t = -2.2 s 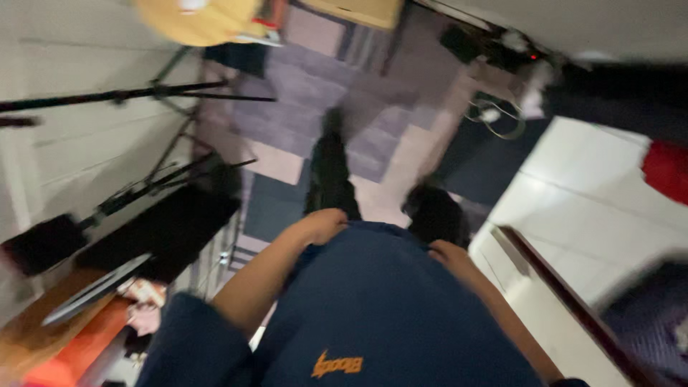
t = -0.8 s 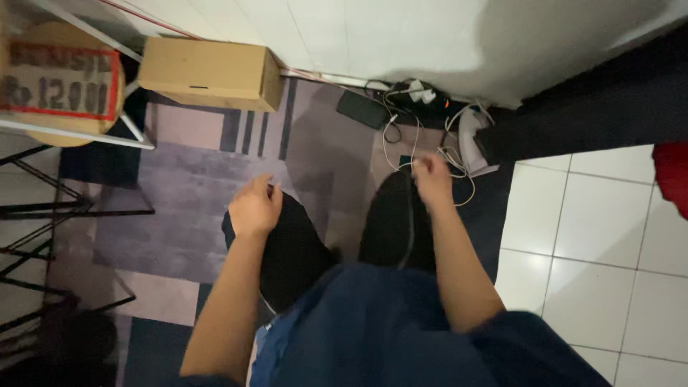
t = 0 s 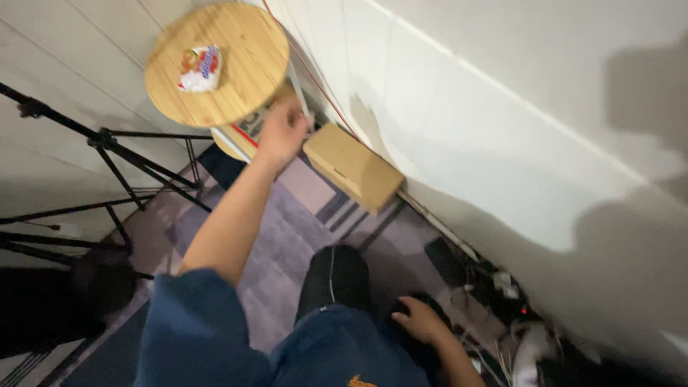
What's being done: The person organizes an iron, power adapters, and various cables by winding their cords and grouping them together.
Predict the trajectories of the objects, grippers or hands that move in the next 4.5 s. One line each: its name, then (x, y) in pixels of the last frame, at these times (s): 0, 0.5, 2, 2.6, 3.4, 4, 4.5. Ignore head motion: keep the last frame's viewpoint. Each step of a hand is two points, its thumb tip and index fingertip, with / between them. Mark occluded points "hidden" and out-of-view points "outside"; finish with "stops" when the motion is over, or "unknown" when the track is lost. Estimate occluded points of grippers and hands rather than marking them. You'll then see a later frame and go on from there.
black smartphone: (444, 261) (444, 261) (444, 261) (444, 261) (444, 261) (484, 247) (493, 243)
white plug with red cord: hidden outside (358, 197) (375, 206) (367, 241) (367, 243) (366, 233)
left hand: (304, 122)/(305, 112) outside (388, 204)/(387, 183) (412, 227)/(409, 202) (411, 244)/(409, 227) (413, 248)/(408, 227) (410, 238)/(407, 219)
right hand: (398, 316)/(406, 299) (353, 158)/(354, 145) (493, 283)/(495, 272) (485, 309)/(496, 305) (472, 285)/(484, 280) (475, 281)/(476, 282) (482, 280)/(486, 279)

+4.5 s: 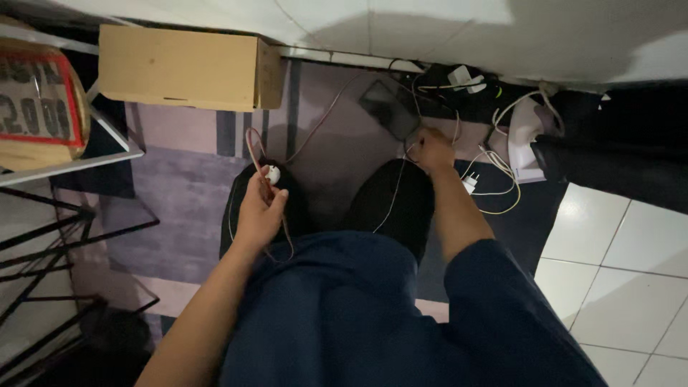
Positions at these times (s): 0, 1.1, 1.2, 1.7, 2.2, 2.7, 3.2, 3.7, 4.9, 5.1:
white and purple iron: (525, 140) (525, 140) (525, 140) (525, 140) (525, 140) (525, 140) (525, 140) (525, 140) (384, 108) (328, 83)
black smartphone: (389, 110) (249, 244) (228, 251) (21, 263) outside outside outside stops
white plug with red cord: (272, 174) (294, 177) (277, 173) (240, 135) stops
left hand: (285, 192)/(270, 168) (267, 238)/(257, 211) (238, 244)/(229, 223) (25, 268)/(43, 252) outside outside outside (334, 254)/(331, 209) (412, 192)/(400, 186) (310, 160)/(303, 149)
right hand: (414, 140)/(419, 133) (278, 247)/(276, 216) (255, 257)/(258, 218) (97, 320)/(77, 253) (205, 267)/(208, 239) (226, 260)/(240, 226) (254, 263)/(266, 227) (391, 220)/(410, 198) (397, 219)/(424, 190) (356, 241)/(404, 194)

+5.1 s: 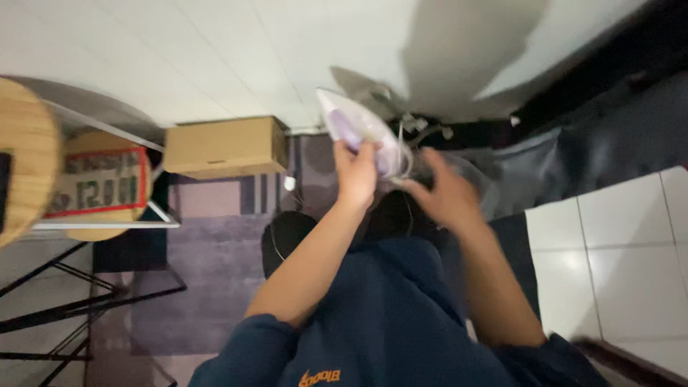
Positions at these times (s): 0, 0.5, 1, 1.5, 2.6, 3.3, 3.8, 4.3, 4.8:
white and purple iron: (358, 131) (184, 66) (141, 70) (310, 167) (267, 151) (84, 117) (178, 86) (340, 215) (166, 115)
left hand: (370, 136)/(363, 136) (121, 119)/(133, 108) (52, 153)/(47, 122) (264, 199)/(271, 174) (237, 190)/(234, 174) outside outside/(60, 113) (258, 288)/(257, 259) (140, 164)/(123, 156)
right hand: (406, 186)/(430, 151) (357, 194)/(358, 150) (329, 184)/(328, 186) (279, 145)/(282, 154) (412, 185)/(394, 163) (346, 212)/(337, 192) (348, 250)/(327, 237) (308, 203)/(311, 184) (313, 293)/(302, 275)

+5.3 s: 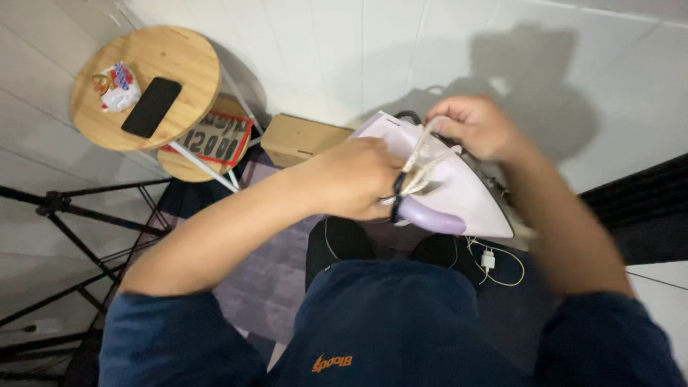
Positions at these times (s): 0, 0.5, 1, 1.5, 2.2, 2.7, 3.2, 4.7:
white and purple iron: (430, 188) (363, 121) (405, 153) (384, 160) (385, 168) (378, 161) (389, 178) (339, 162)
left hand: (394, 208)/(401, 193) (349, 118)/(315, 68) (386, 176)/(381, 139) (372, 176)/(367, 147) (377, 182)/(363, 166) (378, 168)/(362, 159) (387, 190)/(372, 178) (302, 150)/(312, 146)
right hand: (428, 125)/(420, 121) (400, 233)/(400, 189) (405, 172)/(405, 158) (379, 198)/(397, 160) (403, 194)/(404, 177) (388, 189)/(398, 177) (407, 171)/(434, 140) (435, 255)/(434, 239)

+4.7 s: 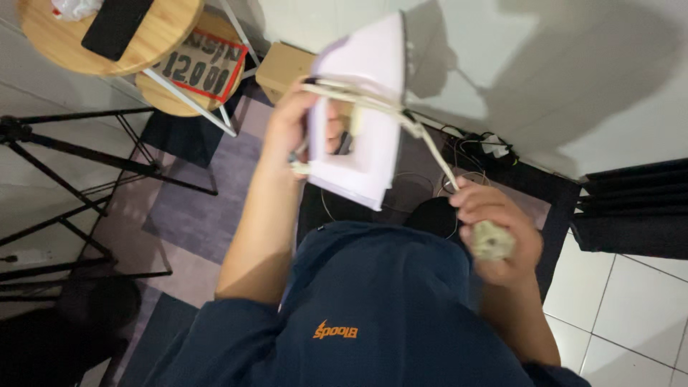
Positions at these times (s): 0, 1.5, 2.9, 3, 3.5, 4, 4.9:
white and purple iron: (357, 113) (413, 139) (406, 137) (404, 141) (386, 165) (314, 159) (236, 185)
left hand: (315, 93)/(326, 88) (397, 132)/(387, 118) (397, 166)/(382, 137) (398, 164)/(382, 142) (382, 176)/(371, 167) (314, 165)/(300, 160) (245, 194)/(227, 176)
right hand: (457, 236)/(460, 220) (412, 169)/(441, 131) (414, 190)/(423, 147) (411, 191)/(412, 150) (407, 192)/(418, 155) (387, 169)/(393, 146) (344, 198)/(347, 186)

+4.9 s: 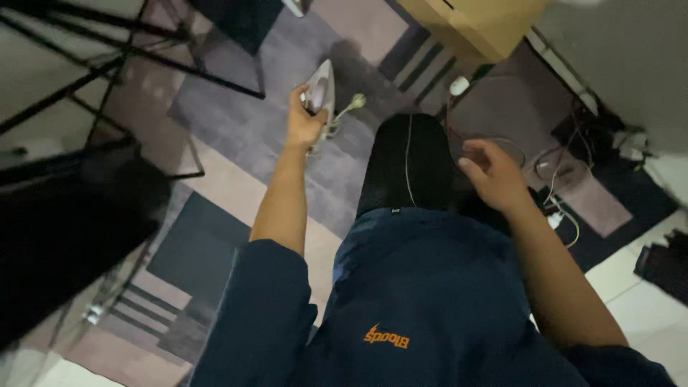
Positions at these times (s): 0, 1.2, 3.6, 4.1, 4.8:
white and purple iron: (319, 102) (369, 96) stops
white charger with white cable: (555, 219) (608, 231) hidden outside (655, 170)
black power strip with adapter: (623, 151) (623, 151) (623, 151) (630, 141) (639, 129)
left hand: (325, 111)/(306, 83) (538, 193)/(540, 158) (532, 289)/(568, 249) (612, 190)/(621, 205) (577, 159)/(569, 176)
right hand: (462, 163)/(466, 145) (565, 235)/(563, 235) (593, 235)/(629, 215) (592, 196)/(603, 183) (636, 146)/(664, 144)

